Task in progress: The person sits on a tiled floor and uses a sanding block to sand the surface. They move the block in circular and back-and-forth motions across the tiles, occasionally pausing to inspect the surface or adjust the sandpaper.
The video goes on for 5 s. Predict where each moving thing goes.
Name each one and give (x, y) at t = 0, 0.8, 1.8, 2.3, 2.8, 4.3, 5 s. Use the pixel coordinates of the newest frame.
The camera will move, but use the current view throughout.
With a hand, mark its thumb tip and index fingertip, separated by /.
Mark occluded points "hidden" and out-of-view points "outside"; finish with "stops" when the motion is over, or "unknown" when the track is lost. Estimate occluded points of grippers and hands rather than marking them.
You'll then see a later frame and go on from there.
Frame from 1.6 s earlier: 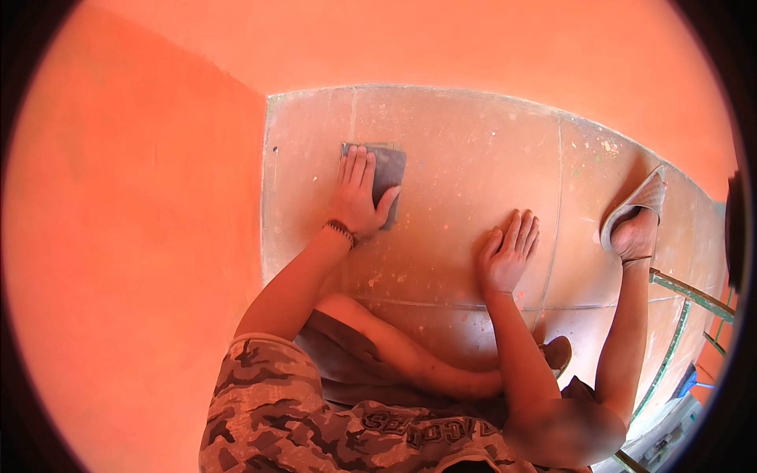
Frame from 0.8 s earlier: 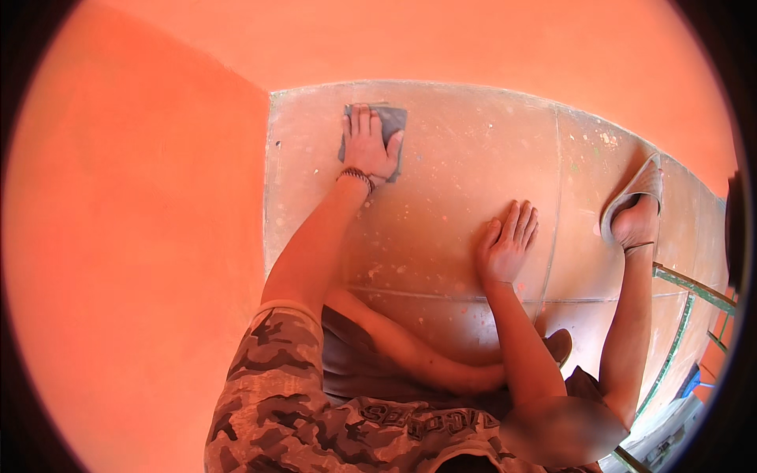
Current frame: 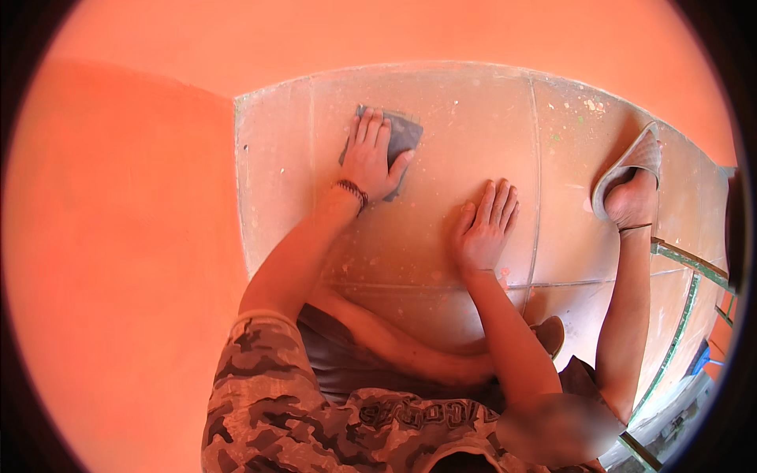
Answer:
folded gray sandpaper: (382, 151) (410, 170) (398, 113) (404, 108) (407, 113) (375, 158) (390, 140)
left hand: (403, 146)/(379, 115) (400, 163)/(380, 133) (313, 144)/(313, 141) (296, 138)/(305, 139) stops
right hand: (471, 207)/(492, 184) (446, 186)/(468, 161) (360, 121)/(374, 93) (369, 122)/(382, 92) (359, 129)/(370, 98) (362, 159)/(366, 133) (365, 151)/(372, 122)

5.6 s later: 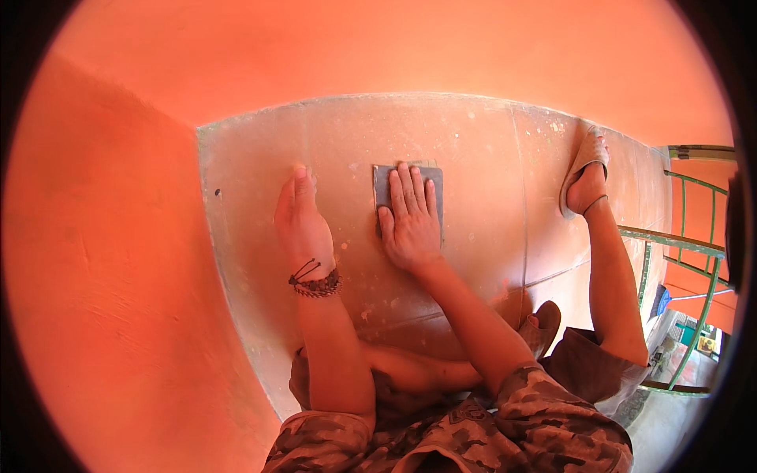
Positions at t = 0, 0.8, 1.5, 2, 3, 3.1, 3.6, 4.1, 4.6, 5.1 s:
folded gray sandpaper: (408, 203) (416, 186) (436, 160) (440, 202) (421, 216) (415, 182) (383, 198) (356, 224) (350, 219) (354, 258)
left hand: (298, 170)/(313, 171) (335, 159)/(345, 168) (353, 154)/(351, 163) (351, 159)/(345, 168) (310, 162)/(321, 162) (292, 160)/(319, 162) (246, 180)/(297, 169) (216, 187)/(271, 167) (246, 184)/(294, 172) (268, 183)/(283, 173)
right hand: (384, 195)/(397, 158) (391, 186)/(411, 150) (406, 169)/(427, 136) (413, 198)/(433, 162) (383, 216)/(420, 166) (368, 197)/(408, 141) (332, 217)/(372, 160) (310, 252)/(336, 193) (307, 238)/(334, 186) (315, 273)/(340, 226)

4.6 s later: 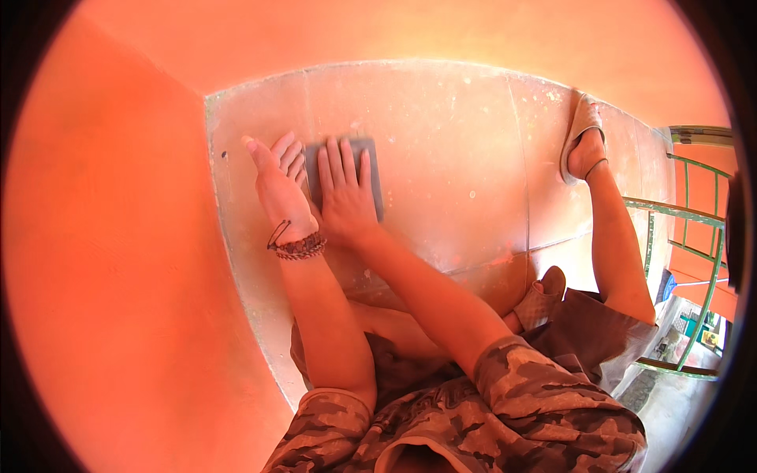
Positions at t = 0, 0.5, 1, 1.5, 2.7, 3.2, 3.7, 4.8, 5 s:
folded gray sandpaper: (344, 181) (350, 218) (331, 168) (323, 162) (395, 187) (386, 164) (389, 145) (424, 147) (423, 134)
left hand: (243, 141)/(289, 136) (263, 139)/(278, 136) (355, 139)/(327, 112) (345, 130)/(309, 106) (414, 152)/(385, 121) (411, 141)/(383, 106) (411, 123)/(378, 93) (449, 128)/(422, 97) (449, 115)/(422, 85)
right hand: (303, 201)/(328, 149) (311, 234)/(334, 187) (472, 211)/(480, 185) (464, 219)/(472, 192) (467, 214)/(473, 189) (465, 214)/(470, 188) (464, 218)/(467, 194) stops

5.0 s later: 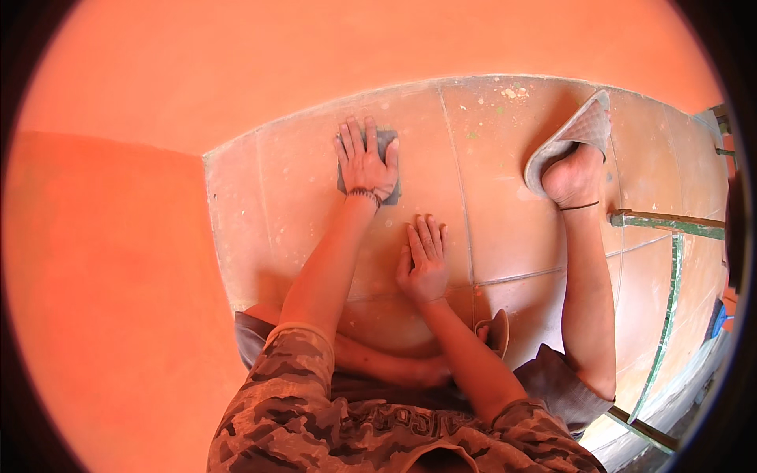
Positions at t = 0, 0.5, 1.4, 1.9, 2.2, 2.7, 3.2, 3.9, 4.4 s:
folded gray sandpaper: (369, 167) (365, 170) (356, 157) (362, 160) (355, 153) (377, 264) (428, 260) (445, 214) (445, 197)
left hand: (393, 144)/(366, 119) (385, 151)/(361, 132) (379, 137)/(366, 118) (386, 142)/(370, 121) (377, 134)/(363, 117) (402, 251)/(382, 231) (456, 254)/(437, 230) (474, 195)/(457, 172) (470, 174)/(451, 149)
right hand: (409, 248)/(412, 226) (408, 247)/(412, 224) (409, 246)/(412, 223) (409, 248)/(414, 225) (408, 247)/(410, 225) (479, 200)/(483, 187) (500, 206)/(507, 185) stops

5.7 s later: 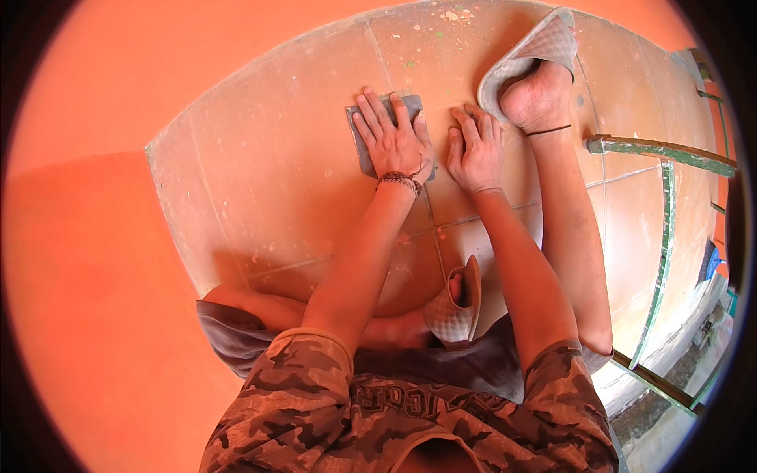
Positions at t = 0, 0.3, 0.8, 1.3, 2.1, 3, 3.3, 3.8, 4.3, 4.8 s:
folded gray sandpaper: (390, 138) (383, 136) (378, 168) (379, 167) (378, 154) (372, 161) (374, 161) (381, 164) (380, 164) (339, 151)
left hand: (423, 130)/(395, 104) (411, 116)/(384, 91) (407, 146)/(377, 124) (410, 144)/(381, 120) (404, 133)/(370, 115) (404, 146)/(375, 123) (403, 139)/(374, 119) (410, 157)/(381, 131) (386, 201)/(384, 179) (296, 152)/(314, 151)

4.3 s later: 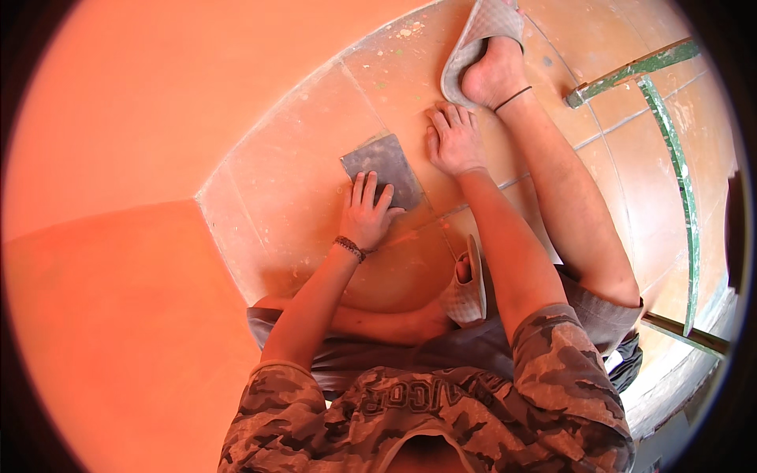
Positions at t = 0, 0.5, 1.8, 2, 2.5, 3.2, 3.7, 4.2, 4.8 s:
folded gray sandpaper: (382, 175) (343, 171) (370, 180) (370, 183) (378, 218) (339, 277) (356, 288) (374, 275) (364, 265)
left hand: (395, 205)/(388, 187) (307, 179)/(323, 176) (339, 210)/(350, 193) (329, 214)/(342, 195) (356, 229)/(348, 216) (327, 312)/(328, 315) (333, 311)/(328, 325) (335, 279)/(342, 265) (319, 275)/(338, 263)
right hand: (433, 131)/(432, 113) (433, 131)/(432, 114) (393, 171)/(411, 145) (401, 167)/(414, 149) (398, 201)/(388, 179) (365, 278)/(373, 187) (371, 286)/(376, 206) (372, 261)/(380, 231) (373, 277)/(370, 244)

